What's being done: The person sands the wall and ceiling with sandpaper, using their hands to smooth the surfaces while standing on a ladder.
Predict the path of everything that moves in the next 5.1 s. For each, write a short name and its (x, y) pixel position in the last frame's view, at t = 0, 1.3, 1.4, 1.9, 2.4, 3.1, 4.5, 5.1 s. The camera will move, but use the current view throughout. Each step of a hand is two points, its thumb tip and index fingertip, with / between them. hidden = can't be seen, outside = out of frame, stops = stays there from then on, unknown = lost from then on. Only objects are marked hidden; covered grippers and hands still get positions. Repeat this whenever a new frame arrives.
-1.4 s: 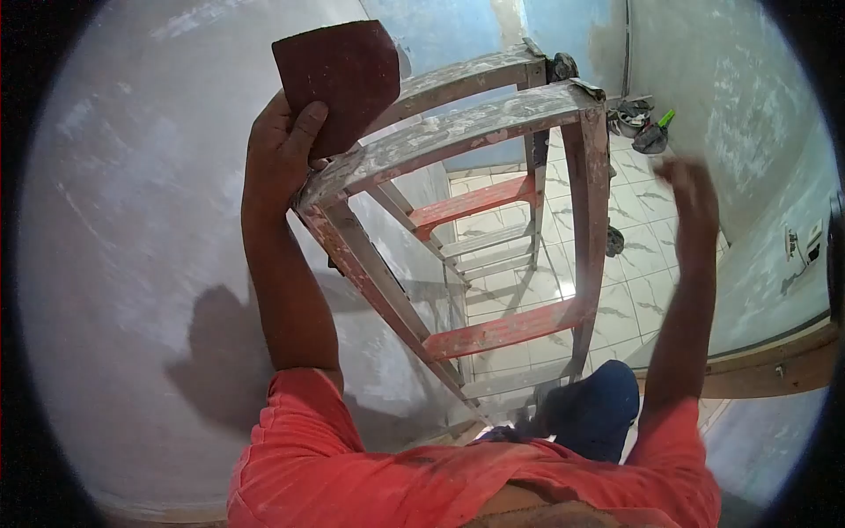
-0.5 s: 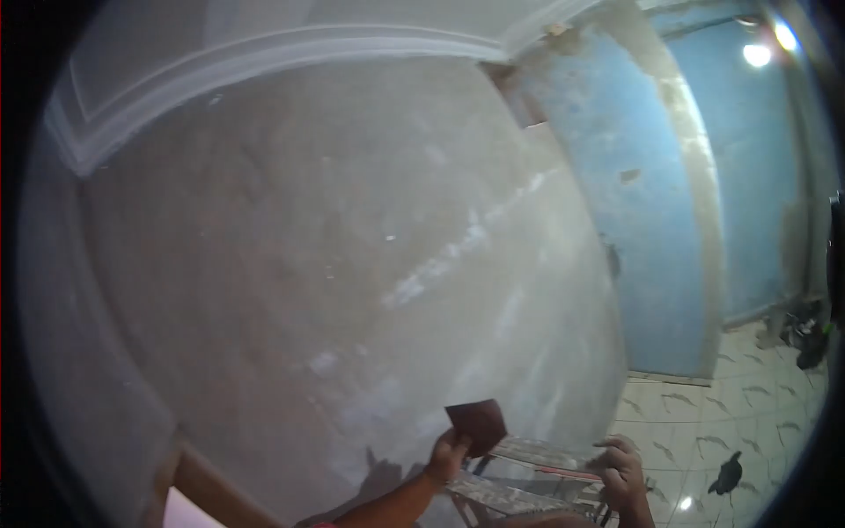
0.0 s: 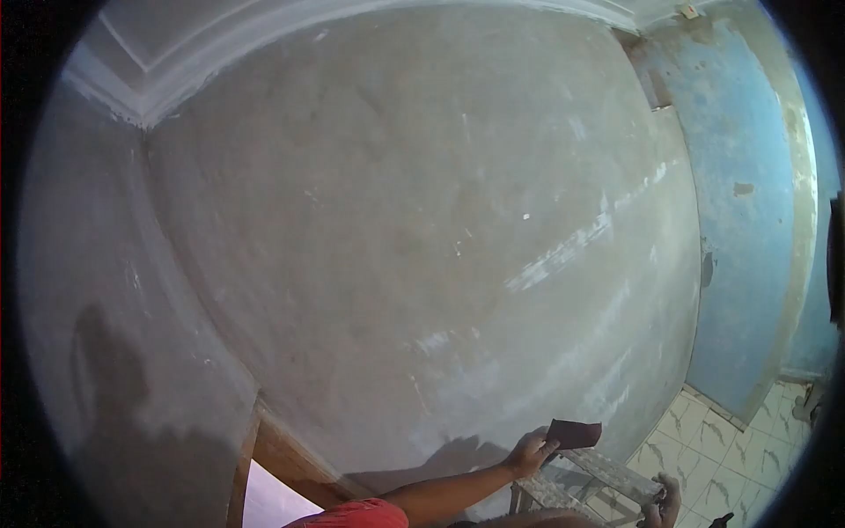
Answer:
dark red sandpaper sheet with cream backing: (573, 434) (589, 440) (587, 435) (500, 267) (560, 110) (546, 73) (451, 14) (439, 131)
left hand: (558, 441)/(563, 432) (574, 445)/(574, 439) (569, 445)/(570, 439) (483, 285)/(499, 288) (449, 262)/(446, 251) (339, 225)/(302, 205) (316, 182)/(280, 161) (305, 153)/(276, 130)
right hand: (653, 506)/(653, 485) (651, 461)/(659, 466) (654, 462)/(661, 470) (528, 223)/(499, 275) (559, 121)/(559, 101) (515, 97)/(515, 78) (450, 32)/(445, 14) (485, 85)/(474, 67)

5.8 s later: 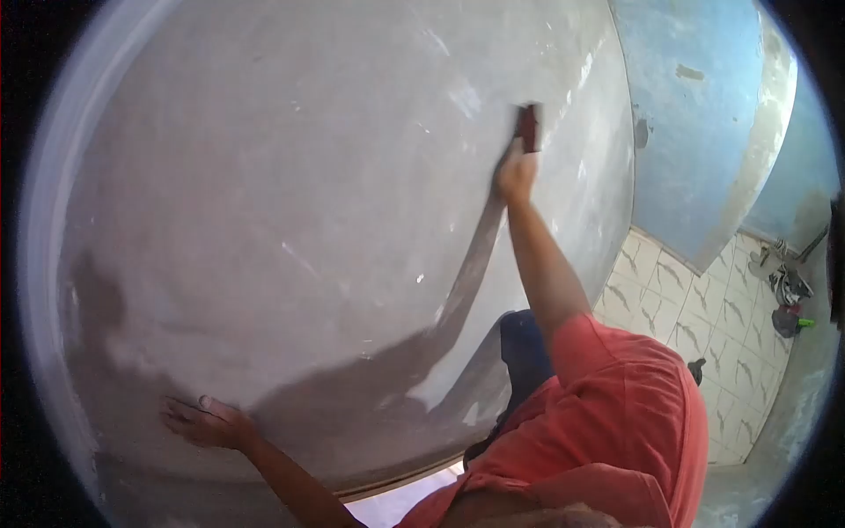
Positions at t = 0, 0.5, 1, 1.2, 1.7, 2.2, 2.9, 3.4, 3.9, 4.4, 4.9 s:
dark red sandpaper sheet with cream backing: (528, 128) (396, 104) outside (259, 6) (217, 35) (113, 173) (217, 395) (118, 377) (128, 448) (101, 413) (84, 375)
left hand: (198, 395)/(164, 399) (203, 398)/(167, 401) (203, 395)/(167, 400) (201, 395)/(168, 399) (213, 391)/(169, 394) (214, 393)/(172, 402) (203, 426)/(175, 438) (199, 447)/(167, 454) (215, 445)/(182, 459) stops
right hand: (511, 141)/(499, 145) (441, 104)/(434, 66) outside outside (232, 104)/(210, 62) (169, 258)/(125, 239) (242, 382)/(212, 399) (139, 366)/(105, 353) (127, 437)/(116, 445) (111, 400)/(95, 413) (92, 361)/(84, 388)

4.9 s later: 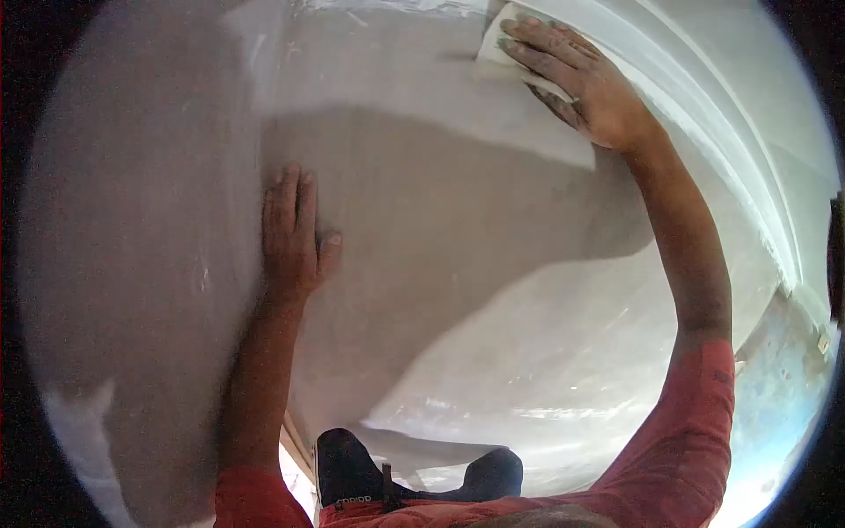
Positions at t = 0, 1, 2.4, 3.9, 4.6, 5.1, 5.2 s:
dark red sandpaper sheet with cream backing: (518, 50) (410, 27) (683, 173) (741, 176) (749, 224) (704, 183) (712, 179)
left hand: (329, 234)/(306, 177) (326, 237)/(306, 182) (305, 221)/(306, 178) (310, 222)/(306, 178) (324, 224)/(304, 180) (311, 222)/(298, 178) (323, 224)/(304, 181)
right hand: (532, 78)/(500, 39) (439, 59)/(396, 19) (663, 206)/(691, 170) (722, 175)/(742, 167) (735, 220)/(750, 216) (678, 198)/(704, 176) (691, 188)/(714, 172)

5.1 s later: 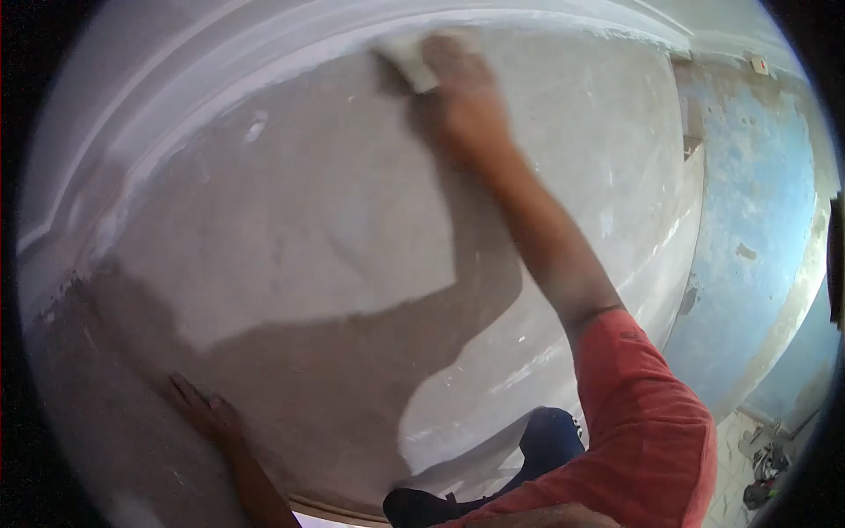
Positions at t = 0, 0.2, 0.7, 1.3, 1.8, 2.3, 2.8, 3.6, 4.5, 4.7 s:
dark red sandpaper sheet with cream backing: (425, 58) (432, 43) (336, 78) (466, 91) (515, 91) (565, 54) (520, 260) (510, 264) (596, 85) (660, 115)
left hand: (205, 392)/(173, 376) (207, 390)/(174, 376) (208, 391)/(174, 375) (208, 393)/(177, 376) (203, 395)/(173, 377) (219, 380)/(185, 362) (233, 348)/(199, 329) (244, 333)/(196, 313) (234, 323)/(196, 304) (245, 324)/(197, 304)
right hand: (414, 104)/(416, 54) (420, 78)/(427, 34) (316, 121)/(309, 68) (433, 142)/(428, 97) (505, 121)/(503, 86) (574, 76)/(567, 48) (542, 263)/(537, 227) (539, 258)/(535, 228) (608, 119)/(610, 105) (650, 117)/(647, 117)

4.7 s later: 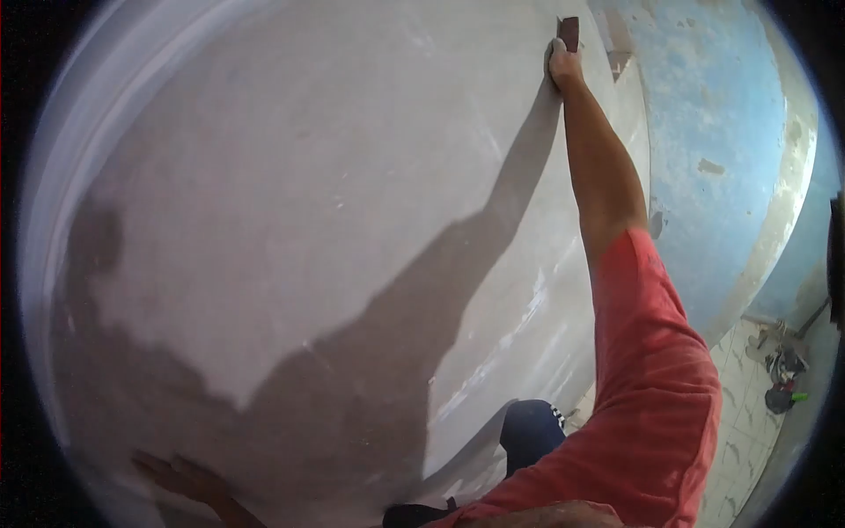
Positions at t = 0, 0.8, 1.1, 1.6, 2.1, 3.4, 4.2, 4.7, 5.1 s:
dark red sandpaper sheet with cream backing: (568, 34) (355, 507) outside (240, 458) (257, 425) (104, 404) (121, 462) hidden hidden
left hand: (170, 457)/(134, 452) outside/(362, 505) outside (246, 447)/(206, 443) (256, 416)/(225, 413) (120, 391)/(96, 383) (145, 456)/(121, 454) (168, 474)/(143, 469) (165, 473)/(142, 468)
right hand: (553, 41)/(550, 41) (359, 513)/(352, 507) (389, 431)/(376, 409) (379, 328)/(382, 278) (390, 307)/(395, 262) (335, 151)/(370, 90) (275, 223)/(280, 144) (271, 262)/(268, 182) (268, 266)/(265, 188)

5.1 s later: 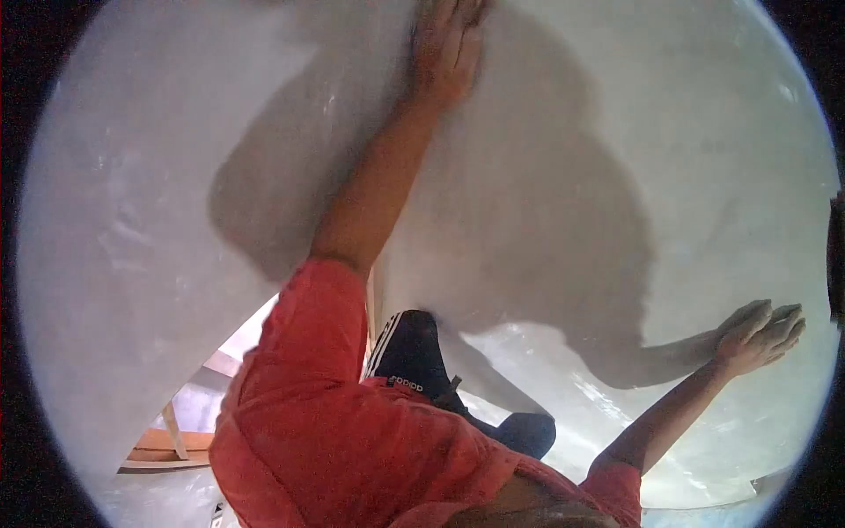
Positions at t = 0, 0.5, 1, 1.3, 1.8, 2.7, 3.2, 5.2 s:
dark red sandpaper sheet with cream backing: hidden hidden outside outside outside outside (762, 247) hidden
left hand: (474, 57)/(466, 21) (480, 32)/outside outside outside unknown

